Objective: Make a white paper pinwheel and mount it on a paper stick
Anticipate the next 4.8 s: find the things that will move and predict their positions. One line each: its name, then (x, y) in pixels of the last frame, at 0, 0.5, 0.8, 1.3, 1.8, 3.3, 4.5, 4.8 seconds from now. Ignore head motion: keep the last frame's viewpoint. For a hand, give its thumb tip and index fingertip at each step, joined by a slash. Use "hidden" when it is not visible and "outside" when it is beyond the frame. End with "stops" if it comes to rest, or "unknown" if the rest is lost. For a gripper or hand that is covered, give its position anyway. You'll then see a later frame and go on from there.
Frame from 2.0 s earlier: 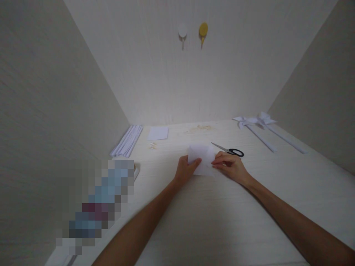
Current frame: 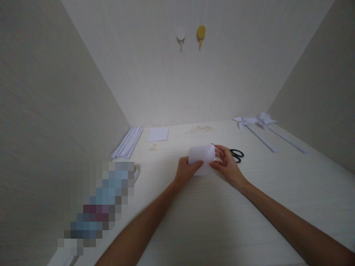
left hand: (203, 162)/(199, 167) (204, 163)/(202, 165) (202, 165)/(202, 165) (202, 162)/(201, 163) (202, 163)/(201, 164) (198, 155)/(197, 152) (204, 159)/(202, 161) (204, 160)/(202, 162)
right hand: (210, 163)/(215, 147) (207, 164)/(206, 158) (208, 164)/(207, 159) (208, 164)/(207, 159) (208, 164)/(207, 158) (206, 170)/(206, 166) (209, 162)/(212, 167) (208, 162)/(213, 167)

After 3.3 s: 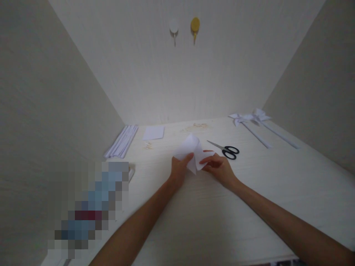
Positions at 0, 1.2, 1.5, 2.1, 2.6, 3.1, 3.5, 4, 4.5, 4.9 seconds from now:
white paper pinwheel sheet: (195, 154) (197, 154) (198, 154) (198, 154) (199, 154) (201, 160) (204, 171) (205, 171) (192, 154) (194, 154)
left hand: (193, 153)/(192, 150) (199, 158)/(197, 159) (200, 158)/(198, 160) (200, 158)/(198, 160) (199, 158)/(197, 160) (194, 154)/(197, 157) (204, 169)/(200, 157) (203, 171)/(200, 155) (189, 151)/(182, 146) (191, 152)/(184, 147)
right hand: (201, 168)/(201, 164) (204, 160)/(207, 165) (204, 160)/(208, 165) (203, 160)/(208, 165) (204, 159)/(213, 156) (207, 160)/(212, 151) (207, 170)/(207, 151) (207, 170)/(205, 147) (211, 156)/(211, 151) (202, 165)/(200, 166)

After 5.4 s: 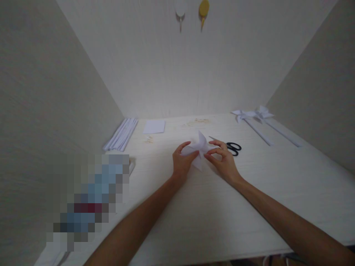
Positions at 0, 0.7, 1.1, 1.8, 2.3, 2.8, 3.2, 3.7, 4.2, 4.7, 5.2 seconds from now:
white paper pinwheel sheet: (200, 150) (202, 151) (203, 152) (202, 152) (203, 151) (206, 152) (206, 156) (207, 166) (206, 161) (206, 161) (197, 151)
left hand: (199, 152)/(190, 142) (202, 153)/(193, 142) (203, 154)/(195, 143) (203, 154)/(194, 143) (202, 153)/(192, 142) (206, 156)/(198, 145) (201, 153)/(201, 145) (207, 167)/(203, 149) (205, 161)/(198, 145) (205, 162)/(200, 146) (196, 151)/(187, 140)
right hand: (205, 155)/(206, 156) (206, 152)/(208, 155) (206, 152)/(208, 155) (206, 153)/(208, 155) (205, 156)/(214, 142) (208, 153)/(216, 142) (210, 156)/(214, 140) (208, 166)/(206, 144) (205, 160)/(210, 140) (207, 161)/(209, 140) (217, 145)/(218, 138)

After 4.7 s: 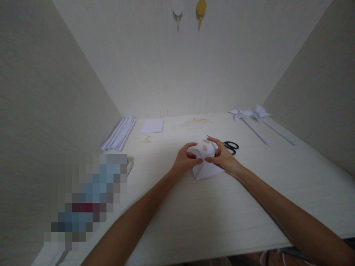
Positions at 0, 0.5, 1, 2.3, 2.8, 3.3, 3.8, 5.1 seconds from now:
white paper pinwheel sheet: (204, 160) (195, 150) (196, 149) (198, 149) (199, 150) (199, 150) (200, 150) (203, 158)
left hand: (204, 161)/(198, 145) (194, 150)/(185, 139) (194, 149)/(186, 139) (200, 153)/(193, 142) (201, 154)/(195, 143) (201, 154)/(195, 144) (201, 154)/(194, 144) (202, 157)/(198, 147)
right hand: (205, 160)/(207, 139) (215, 144)/(216, 137) (200, 163)/(200, 158) (203, 153)/(205, 158) stops

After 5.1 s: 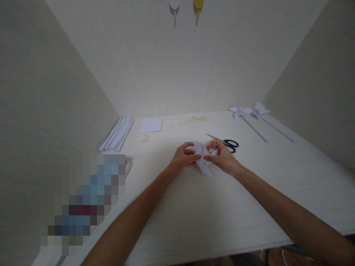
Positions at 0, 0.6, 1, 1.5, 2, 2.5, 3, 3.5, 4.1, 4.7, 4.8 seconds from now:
white paper pinwheel sheet: (202, 157) (202, 158) (202, 158) (198, 160) (188, 187) (177, 184) (177, 185) (176, 185) (182, 158) (183, 139) (183, 140)
wooden toothpick: hidden hidden hidden hidden hidden hidden (143, 145) (144, 139) (164, 141) (192, 145) (191, 147)
left hand: (202, 156)/(197, 146) (202, 160)/(199, 149) (202, 159)/(200, 150) (195, 164)/(194, 154) (180, 188)/(190, 175) (169, 183)/(182, 172) (169, 184)/(182, 173) (169, 184)/(181, 174) (179, 161)/(182, 151) (183, 143)/(176, 145) (182, 143)/(175, 145)

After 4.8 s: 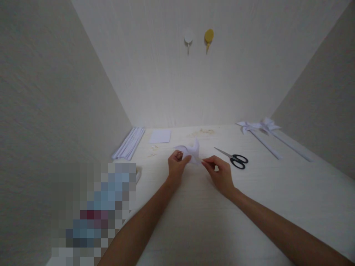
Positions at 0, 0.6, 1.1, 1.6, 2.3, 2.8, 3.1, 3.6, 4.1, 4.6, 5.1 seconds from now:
white paper pinwheel sheet: (192, 153) (196, 155) (197, 156) (199, 157) (199, 158) (199, 158) stops
left hand: (191, 156)/(184, 157) (195, 158)/(192, 154) (196, 160)/(194, 157) (196, 161)/(196, 161) (197, 163)/(197, 161) (197, 162)/(197, 159) (197, 162)/(197, 160) (197, 162)/(197, 158) stops

